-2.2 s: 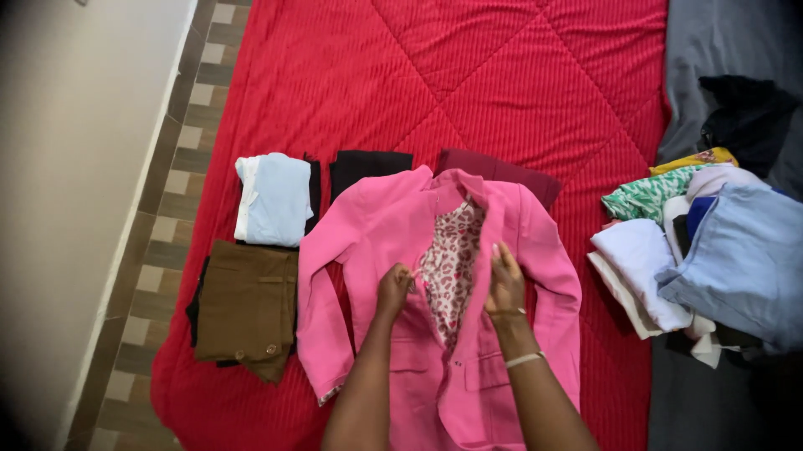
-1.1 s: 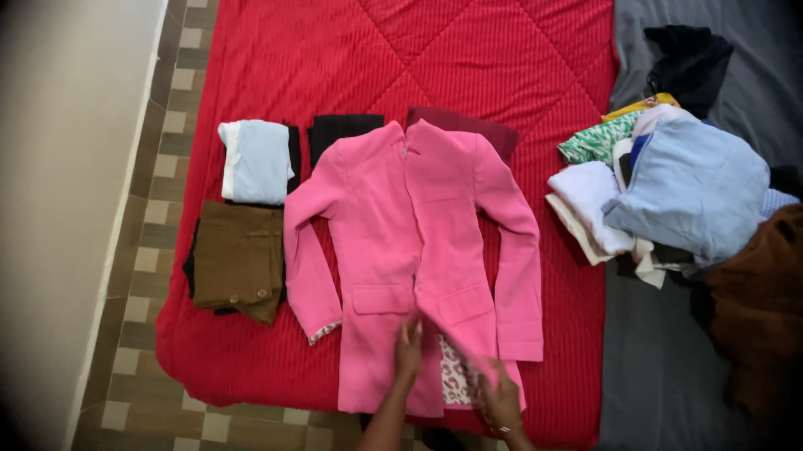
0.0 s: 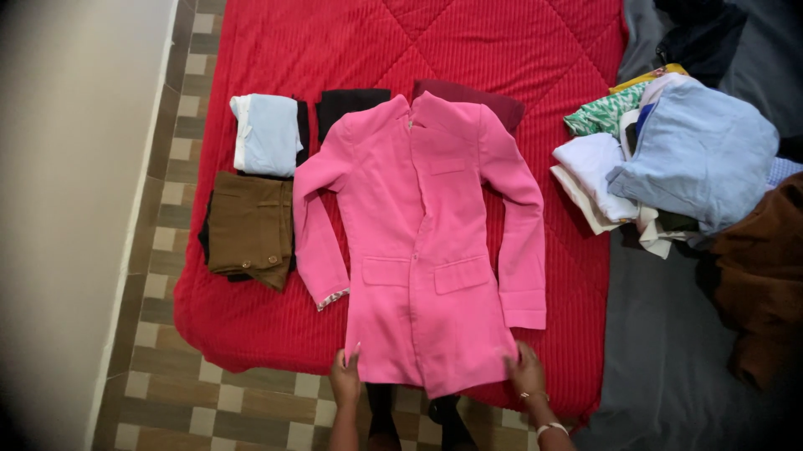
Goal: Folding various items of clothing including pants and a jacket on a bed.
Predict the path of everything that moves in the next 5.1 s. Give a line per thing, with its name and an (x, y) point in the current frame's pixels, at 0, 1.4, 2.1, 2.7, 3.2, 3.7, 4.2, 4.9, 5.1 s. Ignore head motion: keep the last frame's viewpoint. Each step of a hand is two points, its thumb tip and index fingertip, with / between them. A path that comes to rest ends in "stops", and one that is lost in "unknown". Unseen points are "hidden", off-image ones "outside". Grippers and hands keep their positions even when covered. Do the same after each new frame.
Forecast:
pink blazer: (420, 236) (424, 265) (422, 258) (420, 249) (426, 245) stops
left hand: (357, 345)/(355, 343) (313, 310)/(326, 313) (212, 297)/(213, 291) (276, 291)/(283, 282) (421, 335)/(422, 308) (402, 326)/(405, 323) (376, 302)/(376, 309) (422, 353)/(418, 351) (418, 356)/(415, 347)
right hand: (504, 351)/(509, 342) (548, 300)/(564, 315) (739, 262)/(741, 257) (598, 254)/(606, 254) (433, 327)/(429, 325) (459, 295)/(457, 305) (450, 338)/(450, 318) (441, 356)/(437, 341) (436, 345)/(441, 337)

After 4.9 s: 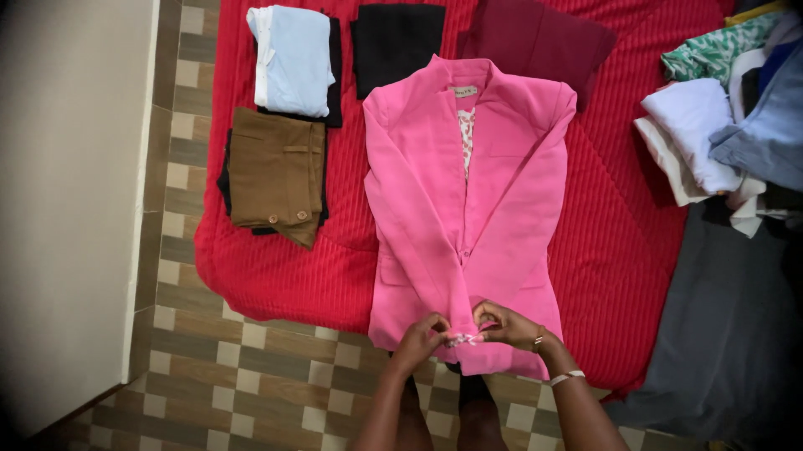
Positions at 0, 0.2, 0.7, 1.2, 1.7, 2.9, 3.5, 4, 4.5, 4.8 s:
pink blazer: (465, 213) (466, 215) (461, 214) (464, 215) (460, 211) (461, 209) (454, 198) (452, 191) stops
left hand: (453, 335)/(448, 332) (449, 338)/(446, 329) (429, 319)/(425, 303) (450, 361)/(445, 351) (399, 251)/(387, 253) (403, 232)/(367, 220) (489, 230)/(481, 213) (562, 300)/(533, 270) (524, 309)/(507, 284) (512, 323)/(496, 302)
right hand: (475, 341)/(470, 324) (471, 331)/(476, 321) (466, 310)/(474, 322) (498, 348)/(496, 342) (475, 320)/(487, 326) (545, 261)/(556, 264) (529, 143)/(543, 133) (525, 132)/(543, 123) (518, 124)/(525, 116) (518, 130)/(529, 115)

